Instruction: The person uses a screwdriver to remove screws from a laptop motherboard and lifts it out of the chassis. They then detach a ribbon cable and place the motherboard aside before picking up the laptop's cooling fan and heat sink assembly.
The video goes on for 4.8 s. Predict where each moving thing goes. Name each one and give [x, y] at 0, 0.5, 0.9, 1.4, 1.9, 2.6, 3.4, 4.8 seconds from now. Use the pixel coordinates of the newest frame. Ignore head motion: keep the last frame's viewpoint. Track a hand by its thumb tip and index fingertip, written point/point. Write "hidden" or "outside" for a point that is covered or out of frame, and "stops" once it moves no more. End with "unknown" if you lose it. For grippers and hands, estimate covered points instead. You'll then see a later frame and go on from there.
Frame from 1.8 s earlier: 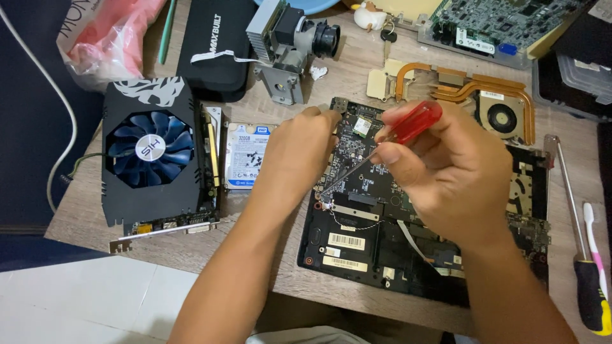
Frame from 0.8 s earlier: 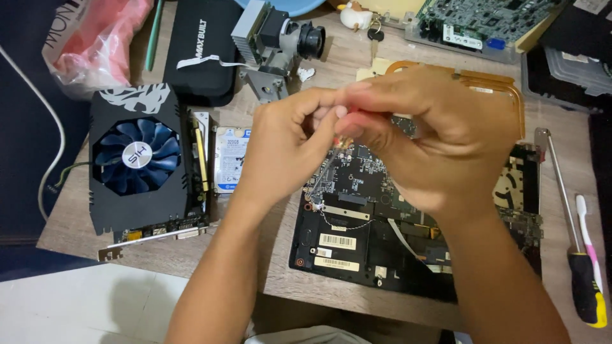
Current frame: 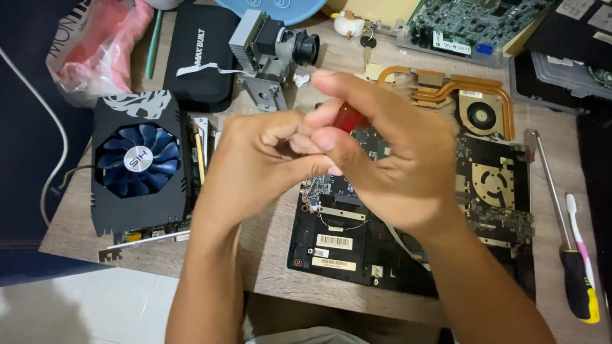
red-handled screwdriver: [342, 124] [343, 134] [336, 136] [330, 149] [352, 156] [450, 162] [541, 167] [564, 166]
left hand: [340, 165]/[335, 160] [334, 176]/[329, 186] [328, 174]/[299, 197] [327, 184]/[321, 191] [289, 204]/[296, 211] [244, 182]/[256, 172] [207, 163]/[211, 170] [366, 125]/[366, 112]
right hand: [324, 137]/[327, 85] [314, 136]/[312, 86] [307, 146]/[320, 71] [307, 158]/[319, 81] [331, 165]/[348, 74] [430, 151]/[499, 87] [560, 153]/outside [600, 148]/outside

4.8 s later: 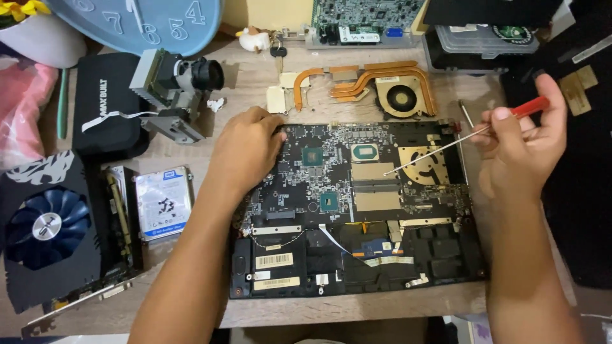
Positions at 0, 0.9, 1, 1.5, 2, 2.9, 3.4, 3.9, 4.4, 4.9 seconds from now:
red-handled screwdriver: [478, 132] [503, 132] [515, 151] [450, 185] [451, 189] [452, 184] [454, 185] [459, 184] [464, 184] [474, 184]
black laptop motherboard: [339, 177] [339, 177] [339, 177] [339, 177] [341, 174] [339, 174] [339, 175] [337, 163] [338, 157] [339, 154]
left hand: [282, 134]/[281, 121] [285, 133]/[273, 128] [285, 132]/[274, 128] [284, 137]/[273, 130] [280, 135]/[275, 128] [220, 130]/[238, 115] [227, 139]/[235, 140] [234, 130]/[237, 121] [237, 119]/[235, 124] [229, 106]/[233, 120]
right hand: [500, 108]/[542, 80] [530, 106]/[573, 79] [524, 108]/[548, 81] [426, 151]/[419, 124] [425, 148]/[423, 121] [430, 144]/[421, 123] [430, 144]/[425, 123] [440, 139]/[434, 117] [449, 137]/[441, 114] [460, 132]/[452, 109]

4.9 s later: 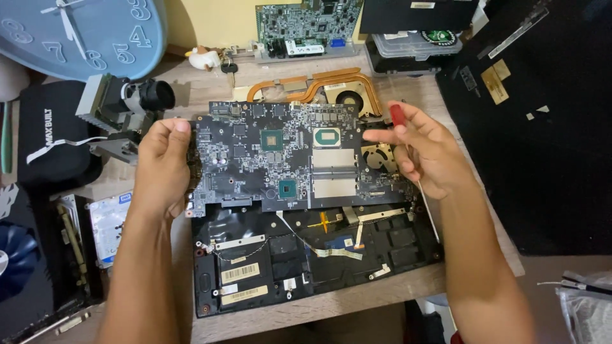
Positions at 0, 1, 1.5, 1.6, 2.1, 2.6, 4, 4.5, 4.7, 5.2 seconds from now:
red-handled screwdriver: [416, 172] [446, 144] [437, 122] [439, 119] [445, 116] [446, 115] [428, 130] [425, 126] [428, 127] [445, 157]
black laptop motherboard: [295, 158] [299, 152] [305, 155] [310, 158] [313, 164] [313, 160] [288, 138] [287, 134] [293, 149] [310, 168]
left hand: [179, 121]/[186, 135] [171, 117]/[180, 133] [184, 124]/[207, 123] [188, 128]/[213, 128] [196, 143]/[221, 118] [192, 127]/[219, 122] [165, 108]/[191, 125] [159, 108]/[168, 143] [175, 115]/[182, 136] [206, 122]/[223, 129]
right hand: [397, 127]/[389, 107] [434, 115]/[429, 97] [424, 119]/[409, 113] [425, 118]/[411, 112] [428, 114]/[418, 106] [428, 112]/[418, 104] [407, 132]/[403, 129] [408, 129]/[407, 122] [411, 131]/[408, 127] [425, 160]/[424, 153]

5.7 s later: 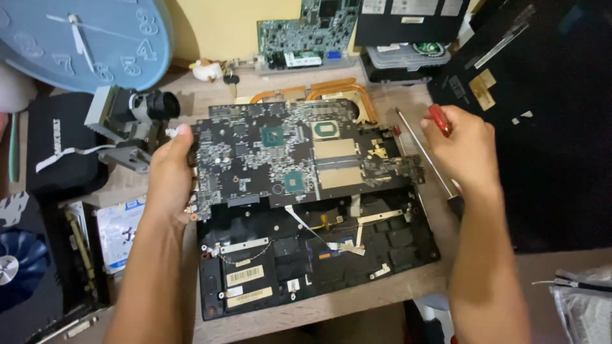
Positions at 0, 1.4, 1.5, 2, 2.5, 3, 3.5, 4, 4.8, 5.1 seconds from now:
red-handled screwdriver: [442, 124] [432, 143] [430, 145] [424, 146] [426, 146] [435, 136] [420, 145] [408, 154] [428, 190] [428, 190]
black laptop motherboard: [298, 156] [289, 153] [288, 150] [287, 149] [287, 147] [289, 150] [291, 153] [299, 155] [305, 159] [300, 157]
white ribbon cable with blue ends: [323, 240] [323, 240] [323, 240] [323, 240] [323, 240] [323, 240] [323, 240] [323, 240] [285, 247] [293, 242]
left hand: [185, 126]/[209, 136] [164, 127]/[183, 138] [161, 127]/[182, 136] [169, 123]/[175, 126] [168, 124]/[186, 132] [170, 126]/[185, 128] [175, 125]/[187, 132] [170, 125]/[202, 129] [170, 126]/[196, 139] [162, 129]/[161, 167]
right hand: [429, 123]/[427, 125] [422, 145]/[427, 130] [418, 146]/[421, 136] [414, 147]/[418, 157] [415, 144]/[426, 162] [440, 147]/[443, 117] [429, 160]/[412, 134] [454, 177]/[410, 138] [290, 246]/[282, 229] [310, 264]/[317, 212]

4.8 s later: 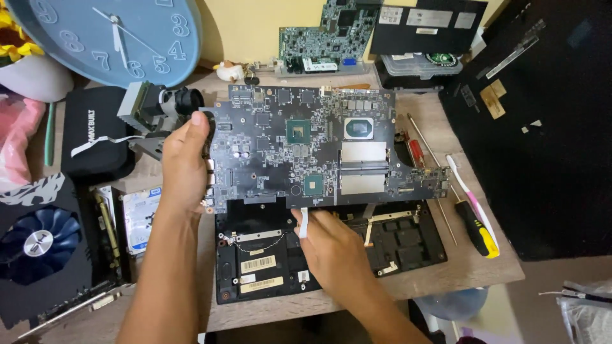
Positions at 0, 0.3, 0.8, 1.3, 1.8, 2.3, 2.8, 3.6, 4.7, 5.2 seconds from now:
black laptop motherboard: [320, 151] [317, 147] [324, 157] [320, 186] [369, 272] [335, 284] [305, 255] [309, 239] [297, 237] [306, 244]
white ribbon cable with blue ends: [303, 225] [312, 223] [322, 211] [335, 194] stops
left hand: [201, 113]/[221, 128] [194, 115]/[190, 151] [196, 130]/[196, 167] [199, 219]/[228, 181] outside/[284, 324] outside/[249, 315] [173, 335]/[190, 270] [189, 279]/[198, 251] [178, 279]/[184, 252] [181, 294]/[189, 262]
right hand: [302, 234]/[295, 218] [320, 252]/[328, 205] [320, 233]/[311, 211] [384, 249]/[367, 228] [462, 228]/[412, 222] [437, 251]/[402, 243] [420, 262]/[397, 226] [427, 225]/[416, 212] [445, 226]/[444, 210] [430, 235]/[439, 216]

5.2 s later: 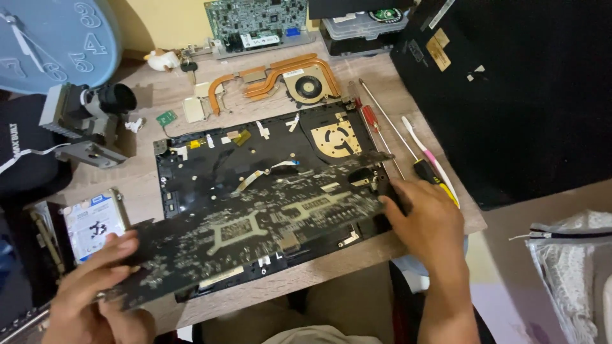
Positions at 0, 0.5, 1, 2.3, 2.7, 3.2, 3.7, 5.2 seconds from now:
black laptop motherboard: [256, 227] [282, 246] [283, 247] [275, 245] [274, 243] [276, 244] [276, 243] [280, 250]
white ribbon cable with blue ends: [262, 172] [262, 172] [262, 172] [228, 161] [228, 158] [237, 162] [251, 143] [248, 150]
left hand: [125, 299]/[130, 265] [190, 339]/[191, 292] [192, 313]/[202, 289] [191, 304]/[198, 290] [202, 310]/[202, 282] [221, 322]/[204, 286] [223, 321]/[202, 287] [224, 341]/[196, 307]
right hand: [388, 199]/[395, 178] [414, 188]/[415, 177] [404, 195]/[408, 186] [262, 196]/[262, 198] [259, 188]/[265, 199] [269, 193]/[272, 201] [260, 183]/[251, 182] [399, 188]/[404, 166]

